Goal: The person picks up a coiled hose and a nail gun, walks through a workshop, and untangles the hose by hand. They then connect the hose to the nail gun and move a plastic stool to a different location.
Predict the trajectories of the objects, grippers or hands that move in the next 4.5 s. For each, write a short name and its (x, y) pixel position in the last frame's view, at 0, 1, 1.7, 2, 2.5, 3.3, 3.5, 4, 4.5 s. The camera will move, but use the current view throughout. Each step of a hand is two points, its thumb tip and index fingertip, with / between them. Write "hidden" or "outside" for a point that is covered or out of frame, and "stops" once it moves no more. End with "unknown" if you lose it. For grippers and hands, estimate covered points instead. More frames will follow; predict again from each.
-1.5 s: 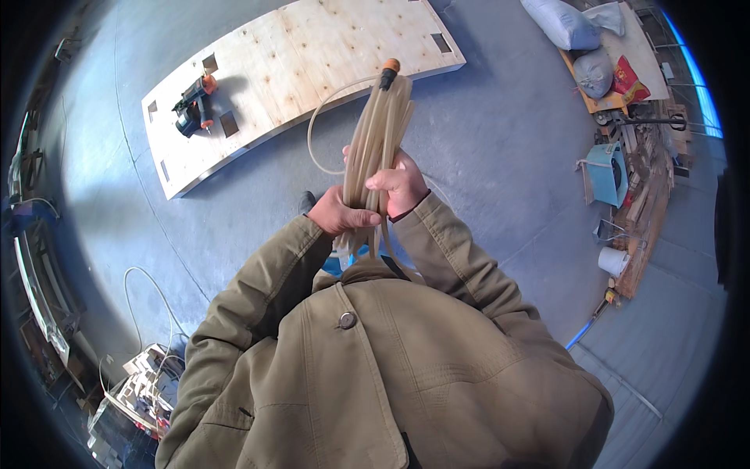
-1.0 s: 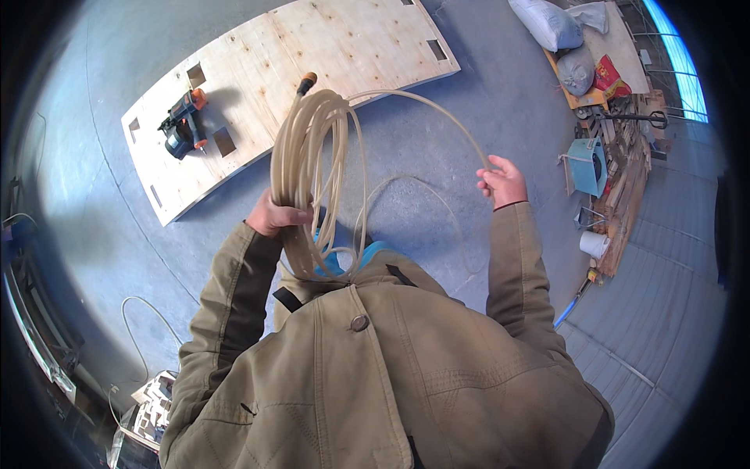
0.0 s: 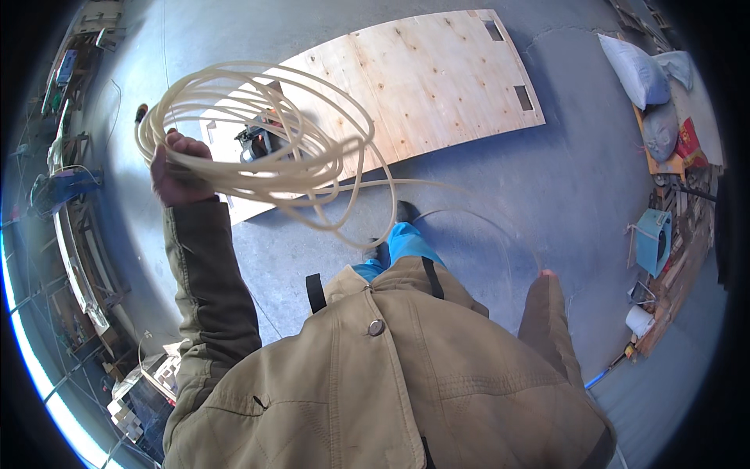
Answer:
translucent beige air hose: (258, 147) (303, 149) (233, 135) (268, 166) (315, 157) (257, 169) (265, 176) (294, 140) (405, 141)
left hand: (157, 149)/(170, 132) (268, 148)/(270, 145) (231, 136)/(252, 122) (259, 153)/(282, 150) (233, 202)/(241, 199) (259, 239)/(270, 235) (254, 196)/(281, 179) (306, 149)/(324, 139) (280, 166)/(272, 169)
right hand: (538, 278)/(538, 277) (573, 304)/(583, 296) (263, 198)/(262, 121) (286, 201)/(297, 163) (331, 171)/(335, 148) (288, 199)/(286, 173) (288, 211)/(285, 189) (318, 179)/(332, 157) (415, 183)/(422, 170)

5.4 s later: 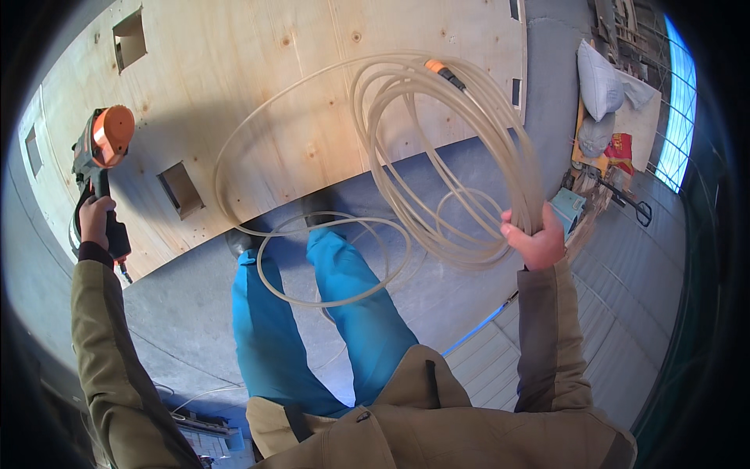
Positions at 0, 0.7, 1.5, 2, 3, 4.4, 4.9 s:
translucent beige air hose: (445, 164) (456, 236) (573, 343) (536, 388) (575, 306) (594, 233) (610, 199)
black and orange nail gun: (102, 176) (191, 401) (239, 425) (271, 398) (389, 371) (558, 179) (573, 132)
left hand: (109, 201)/(109, 200) (196, 398)/(198, 397) (256, 424)/(256, 418) (278, 405)/(280, 402) (385, 362)/(383, 360) (550, 188)/(542, 183) (569, 150)/(561, 145)
right hand: (507, 228)/(514, 208) (523, 283)/(515, 249) (567, 367)/(569, 345) (539, 402)/(537, 389) (569, 323)/(569, 313) (598, 247)/(595, 241) (613, 210)/(610, 207)

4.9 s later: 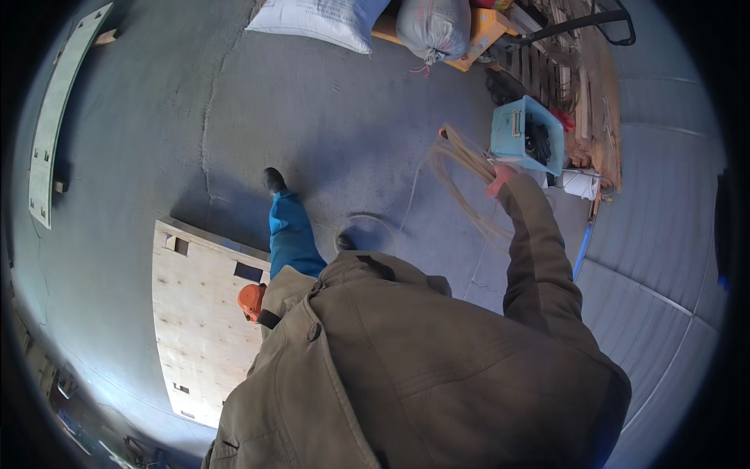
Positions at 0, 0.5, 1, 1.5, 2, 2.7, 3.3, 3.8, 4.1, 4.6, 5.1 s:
translucent beige air hose: (469, 178) (334, 66) outside outside outside hidden outside hidden hidden hidden hidden
black and orange nail gun: (254, 305) (189, 236) (158, 198) (140, 153) (100, 126) (101, 37) outside hidden outside outside hidden
left hand: (268, 321)/(267, 317) (208, 261)/(210, 263) (166, 190)/(168, 196) (148, 164)/(149, 168) (103, 135)/(105, 139) (96, 47)/(96, 49) outside unknown
right hand: (489, 193)/(490, 179) (380, 62)/(374, 57) outside outside outside unknown

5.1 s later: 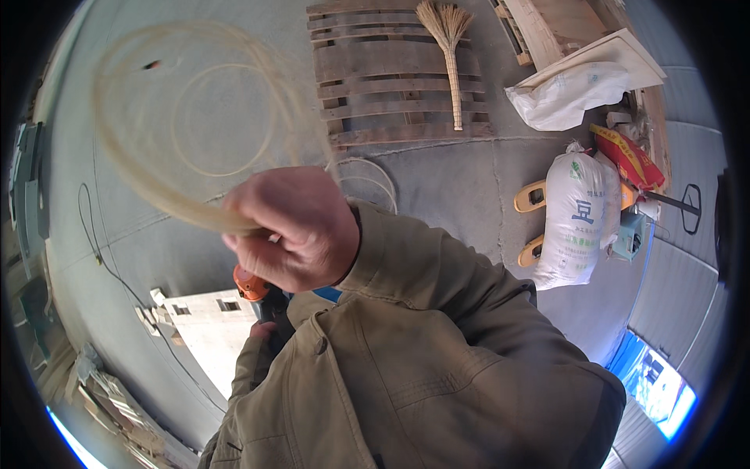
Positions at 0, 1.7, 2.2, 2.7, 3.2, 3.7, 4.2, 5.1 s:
translucent beige air hose: (211, 129) (200, 120) (180, 79) (159, 22) (182, 11) outside outside outside
black and orange nail gun: (262, 299) (256, 274) (223, 255) (172, 222) (140, 147) (128, 94) (133, 37) outside
left hand: (274, 321)/(273, 319) (258, 303)/(258, 298) (236, 285)/(234, 282) (187, 215)/(188, 214) (155, 133)/(149, 131) (128, 116)/(129, 117) (120, 58)/(119, 62) outside
right hand: (238, 245)/(233, 216) (231, 64)/(233, 73) unknown

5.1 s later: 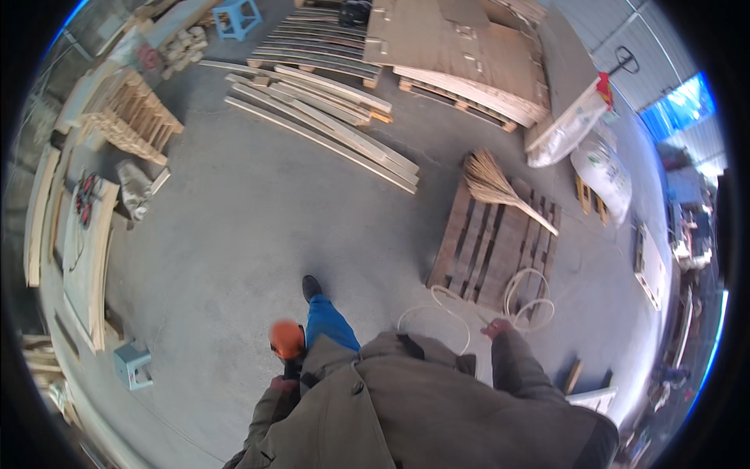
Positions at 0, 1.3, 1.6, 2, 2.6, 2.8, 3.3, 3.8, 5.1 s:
translucent beige air hose: (480, 307) (420, 157) (365, 141) (342, 119) (324, 132) (325, 128) (326, 106) (347, 45) (400, 247)
black and orange nail gun: (288, 349) (202, 125) (220, 75) (245, 51) (274, 33) (274, 40) (272, 44) (272, 44) hidden
left hand: (295, 384)/(291, 382) (197, 156)/(196, 160) (209, 98)/(208, 103) (232, 69)/(228, 73) (267, 48)/(268, 44) (267, 54)/(267, 51) (248, 79)/(248, 79) (277, 45)/(300, 38) (344, 137)/(367, 141)
right hand: (477, 336)/(484, 331) (367, 202)/(380, 202) (321, 160)/(334, 163) (309, 128)/(317, 134) (272, 124)/(277, 128) (277, 120)/(282, 122) (294, 104)/(297, 108) (301, 53)/(305, 50) (55, 376)/(70, 413)

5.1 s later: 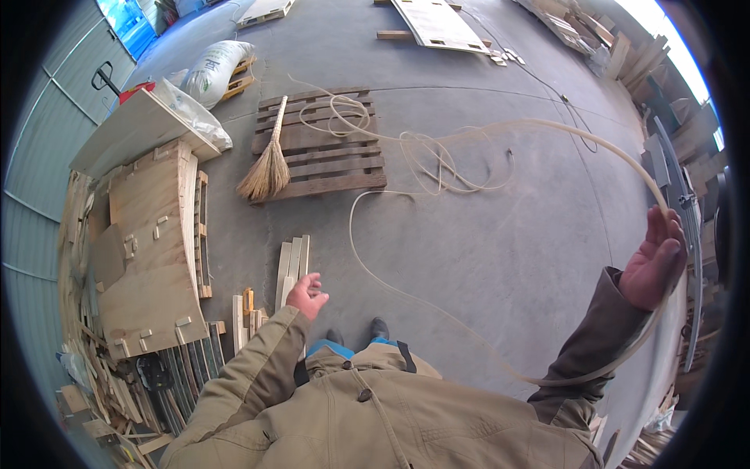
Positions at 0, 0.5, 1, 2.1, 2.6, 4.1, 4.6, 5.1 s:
translucent beige air hose: (451, 158) (439, 126) (431, 110) (336, 53) (336, 66) (351, 77) (347, 62) (350, 57)
left hand: (325, 296)/(317, 276) (373, 133)/(361, 95) (373, 85)/(361, 91) outside (191, 50)/(196, 58) (291, 67)/(300, 68) (240, 46)/(243, 43) (222, 41)/(226, 40)

